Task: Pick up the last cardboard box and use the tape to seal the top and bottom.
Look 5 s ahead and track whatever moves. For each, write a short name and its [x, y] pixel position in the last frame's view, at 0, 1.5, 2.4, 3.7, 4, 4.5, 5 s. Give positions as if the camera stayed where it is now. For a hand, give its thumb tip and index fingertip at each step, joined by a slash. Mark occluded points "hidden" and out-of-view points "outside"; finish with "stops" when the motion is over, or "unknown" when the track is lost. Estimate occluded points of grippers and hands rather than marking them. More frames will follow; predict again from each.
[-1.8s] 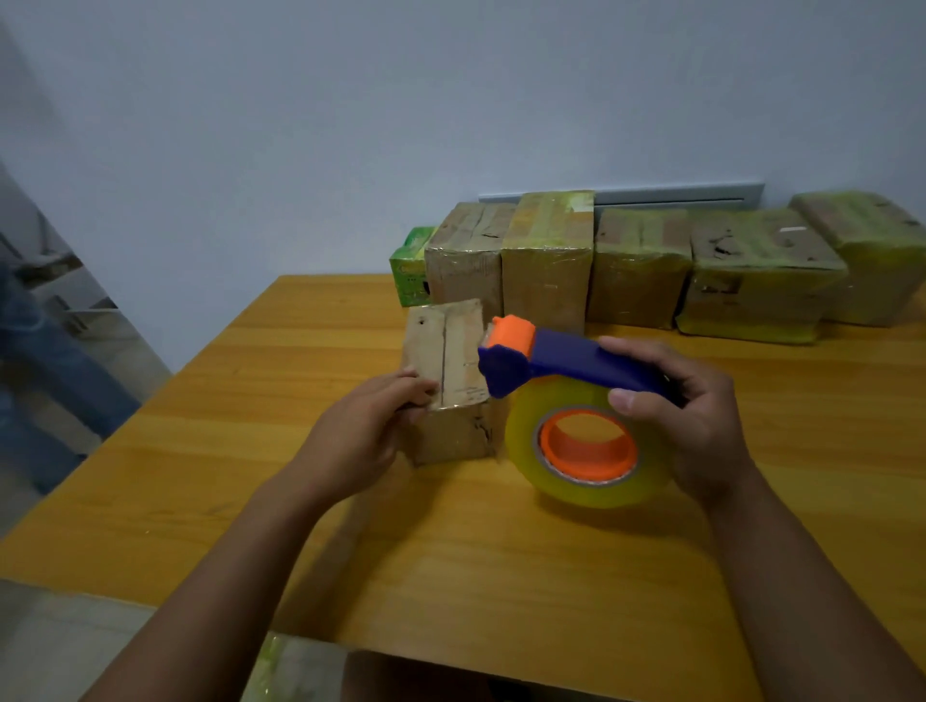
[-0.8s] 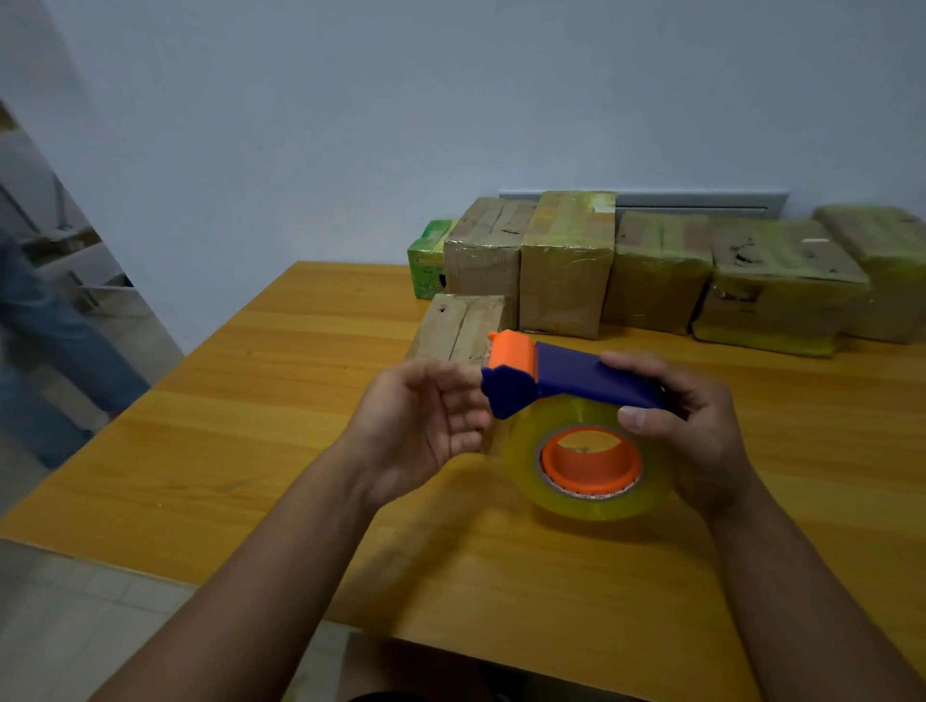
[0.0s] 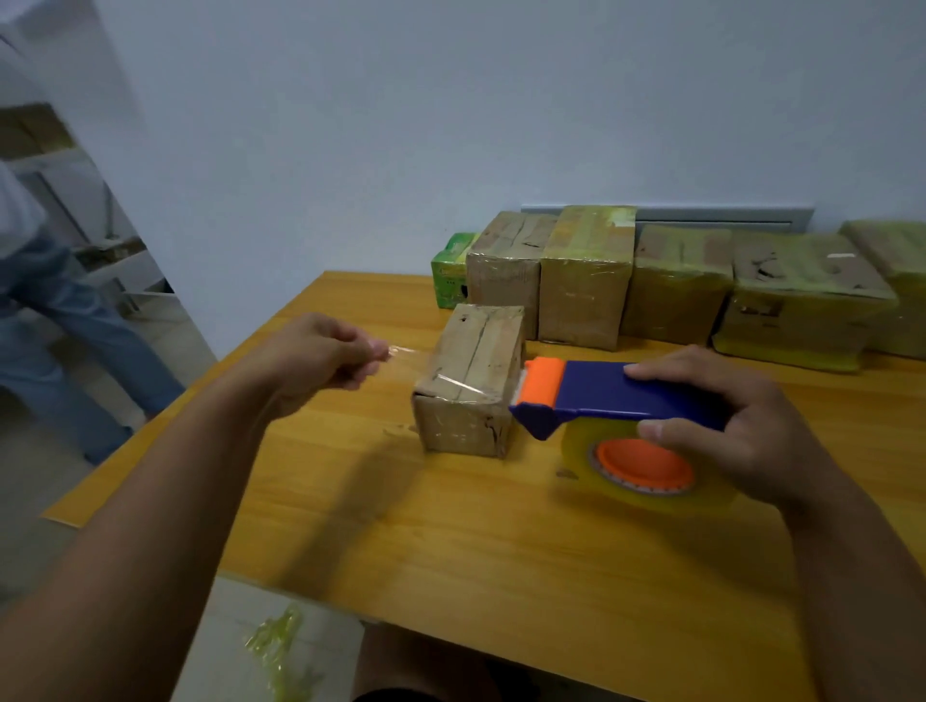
small brown cardboard box: [470, 379] [485, 376] [484, 362] [499, 368] [498, 369] stops
blue and orange tape dispenser with tape roll: [637, 431] [649, 433] [597, 439] [601, 408] stops
left hand: [385, 344]/[388, 358] [463, 423]/[454, 399] [481, 425]/[477, 388] [493, 408]/[485, 376] [493, 395]/[484, 392] [492, 406]/[479, 395] [463, 397]/[454, 385]
right hand: [648, 425]/[623, 360] [664, 417]/[639, 366] [557, 410]/[546, 387] [599, 393]/[621, 349] [607, 396]/[622, 350] stops

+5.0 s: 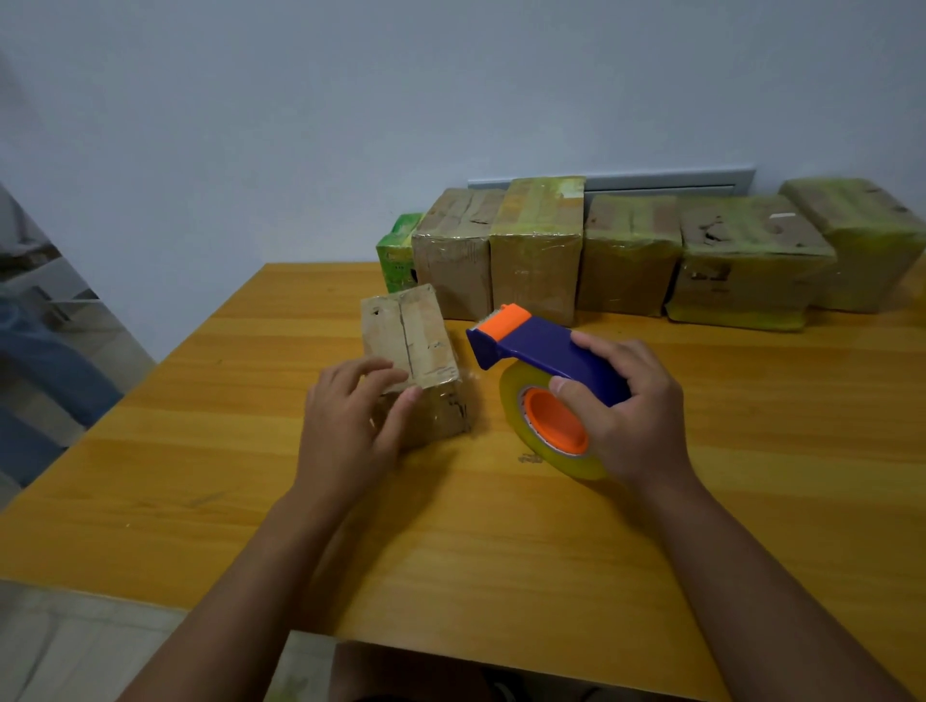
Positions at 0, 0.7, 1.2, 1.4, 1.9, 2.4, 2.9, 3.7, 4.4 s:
small brown cardboard box: [414, 363] [404, 363] [361, 377] [361, 380] [357, 384] [357, 384] [358, 383] [357, 383] [404, 367]
left hand: [413, 390]/[405, 377] [418, 392]/[409, 376] [436, 391]/[420, 388] [394, 404]/[411, 369] [415, 405]/[413, 385] [441, 385]/[419, 385] [430, 408]/[420, 384] [436, 401]/[412, 393] [403, 425]/[424, 381]

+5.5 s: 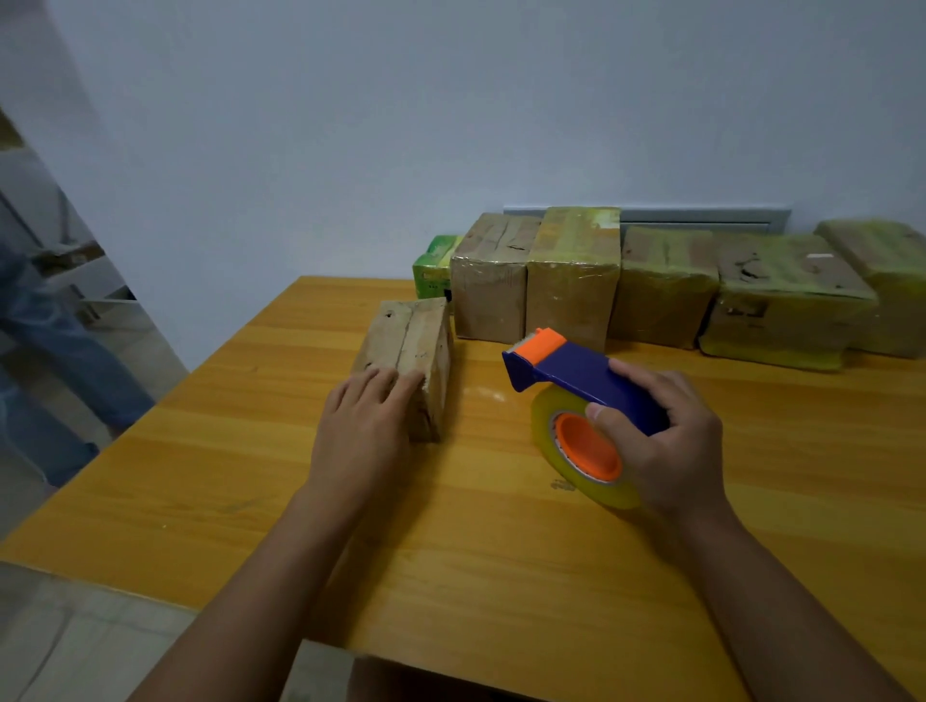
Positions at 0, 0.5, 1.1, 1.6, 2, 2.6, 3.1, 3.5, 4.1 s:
small brown cardboard box: [405, 366] [395, 397] [433, 361] [443, 368] [445, 372] [352, 353] [373, 288] [382, 286] [382, 286]
blue and orange tape dispenser with tape roll: [590, 417] [566, 386] [573, 400] [563, 404] [561, 405] [523, 388] [473, 356] [509, 365] [709, 469]
left hand: [401, 417]/[411, 381] [355, 404]/[358, 380] [413, 415]/[428, 380] [416, 405]/[402, 380] [418, 399]/[415, 388] [330, 393]/[343, 360] [358, 326]/[357, 285] [417, 326]/[406, 299] [627, 443]/[647, 435]
right hand: [600, 407]/[615, 358] [575, 369]/[594, 328] [585, 386]/[608, 346] [583, 393]/[598, 349] [582, 395]/[597, 350] [533, 379]/[552, 334] [479, 349]/[501, 311] [510, 353]/[533, 315] [763, 427]/[760, 395]

